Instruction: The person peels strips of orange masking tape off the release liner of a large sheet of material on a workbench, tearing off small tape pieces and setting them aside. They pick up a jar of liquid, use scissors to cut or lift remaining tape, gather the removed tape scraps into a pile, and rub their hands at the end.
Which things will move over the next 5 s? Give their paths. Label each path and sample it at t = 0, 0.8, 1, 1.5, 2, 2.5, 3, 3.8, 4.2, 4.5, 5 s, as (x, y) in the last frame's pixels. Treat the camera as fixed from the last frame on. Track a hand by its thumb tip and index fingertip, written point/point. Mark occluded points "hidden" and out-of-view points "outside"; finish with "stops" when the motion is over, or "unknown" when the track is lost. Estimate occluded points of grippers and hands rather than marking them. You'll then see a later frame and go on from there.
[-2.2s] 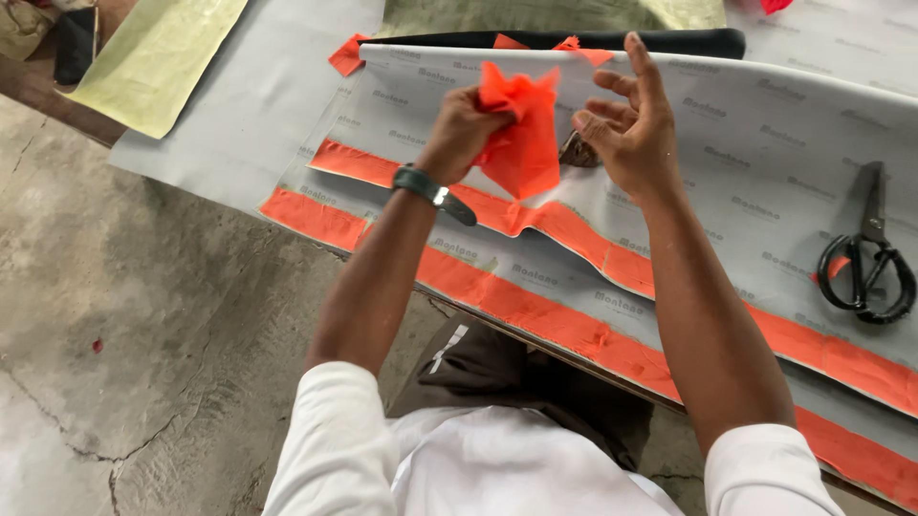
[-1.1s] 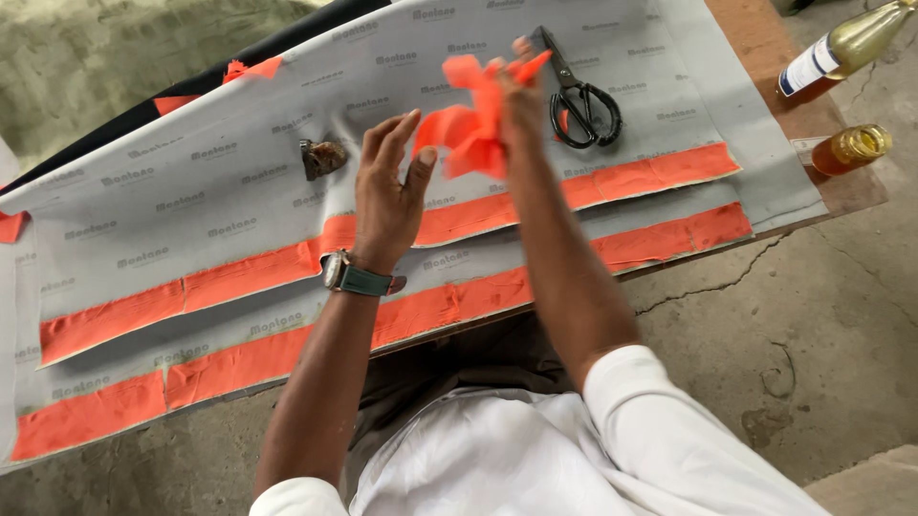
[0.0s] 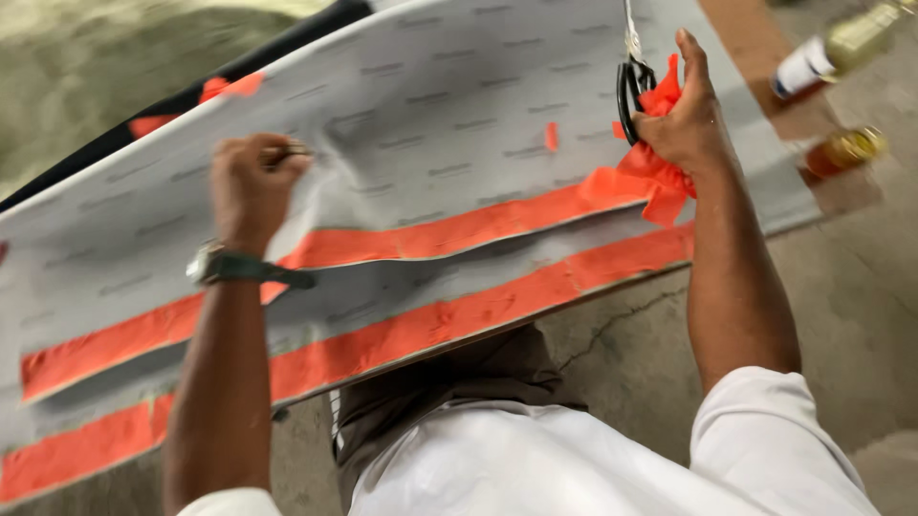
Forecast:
bunch of orange fabric scraps: (653, 158) (858, 353) (892, 385) (865, 380) (683, 331) (587, 358) (554, 371) (652, 339) (653, 281) (638, 180) (560, 117)
black-handled scissors: (634, 72) (895, 259) outside (907, 316) (633, 291) (517, 319) (477, 336) (635, 287) (640, 204) (638, 89) (565, 43)
small dark brown stone weight: (284, 155) (759, 168) (766, 176) (772, 165) stops
black sheet with grey backing and orange edge: (387, 158) (387, 158) (387, 158) (387, 158) (387, 158) (398, 157) (375, 161) (379, 127) (366, 144) (341, 100) (263, 102)
left hand: (304, 159)/(291, 151) (770, 180)/(776, 137) (768, 192)/(773, 151) (710, 268)/(730, 211) (182, 353)/(164, 320) (162, 319)/(167, 309) (38, 282)/(35, 266) outside outside outside (41, 136)/(36, 139)
right hand: (637, 119)/(685, 38) (850, 307)/outside (901, 352)/outside (851, 337)/outside (647, 332)/(650, 252) (553, 355)/(531, 275) (510, 361)/(473, 284) (626, 305)/(652, 244) (633, 244)/(666, 188) (622, 126)/(664, 62) (554, 74)/(587, 17)

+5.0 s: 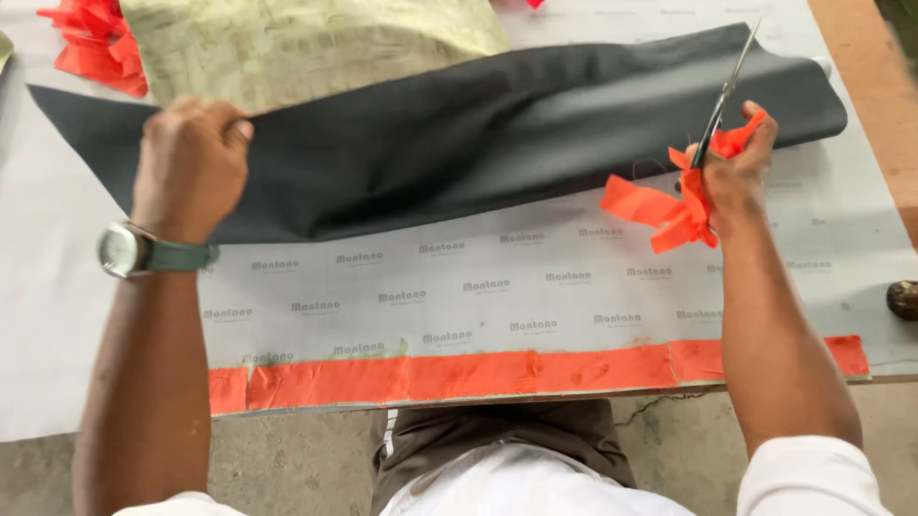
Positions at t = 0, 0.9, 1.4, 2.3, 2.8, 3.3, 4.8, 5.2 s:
bunch of orange fabric scraps: (686, 193) (702, 251) (792, 341) outside outside (694, 513) (817, 198) (798, 253)
black-handled scissors: (713, 126) (714, 173) (792, 247) (634, 481) (608, 465) (634, 449) (777, 94) (773, 170)
black sheet with grey backing and orange edge: (459, 143) (459, 141) (374, 306) stops
black sheet with grey backing and orange edge: (480, 294) (480, 294) (480, 294) (480, 294) (495, 290) (494, 277) (454, 127) (450, 178)
left hand: (247, 122)/(241, 123) (296, 174)/(292, 169) (366, 254)/(348, 209) (440, 415)/(434, 383) (420, 367)/(418, 369) (443, 416)/(436, 380) (120, 24)/(148, 35) (243, 167)/(250, 168)
right hand: (693, 152)/(743, 107) (696, 217)/(742, 164) (774, 309)/(834, 246) outside/(639, 444) (639, 511)/(616, 432) (655, 503)/(644, 416) (797, 159)/(830, 94) (782, 214)/(823, 151)

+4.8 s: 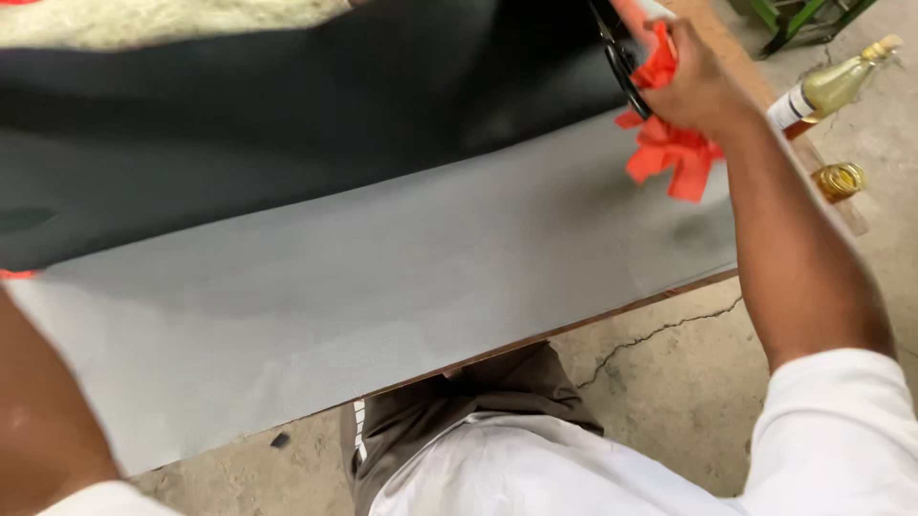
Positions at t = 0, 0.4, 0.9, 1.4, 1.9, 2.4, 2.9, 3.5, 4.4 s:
bunch of orange fabric scraps: (667, 129) (672, 182) (615, 181) (477, 195) (357, 304) (386, 280) stops
black-handled scissors: (614, 50) (635, 117) (563, 131) stops
black sheet with grey backing and orange edge: (344, 129) (356, 181) stops
left hand: outside (134, 208)/(143, 209) (332, 361)/(325, 351) (344, 323)/(326, 295) (327, 331)/(318, 317) (362, 340)/(337, 318) (373, 321)/(338, 287) (391, 210)/(385, 176) (549, 211)/(542, 176)
right hand: (643, 100)/(654, 43) (652, 152)/(667, 93) (591, 165)/(593, 100) (419, 191)/(425, 114) (320, 234)/(314, 190) (411, 204)/(399, 151) (527, 243)/(532, 198) (475, 321)/(471, 234) (652, 250)/(595, 210)

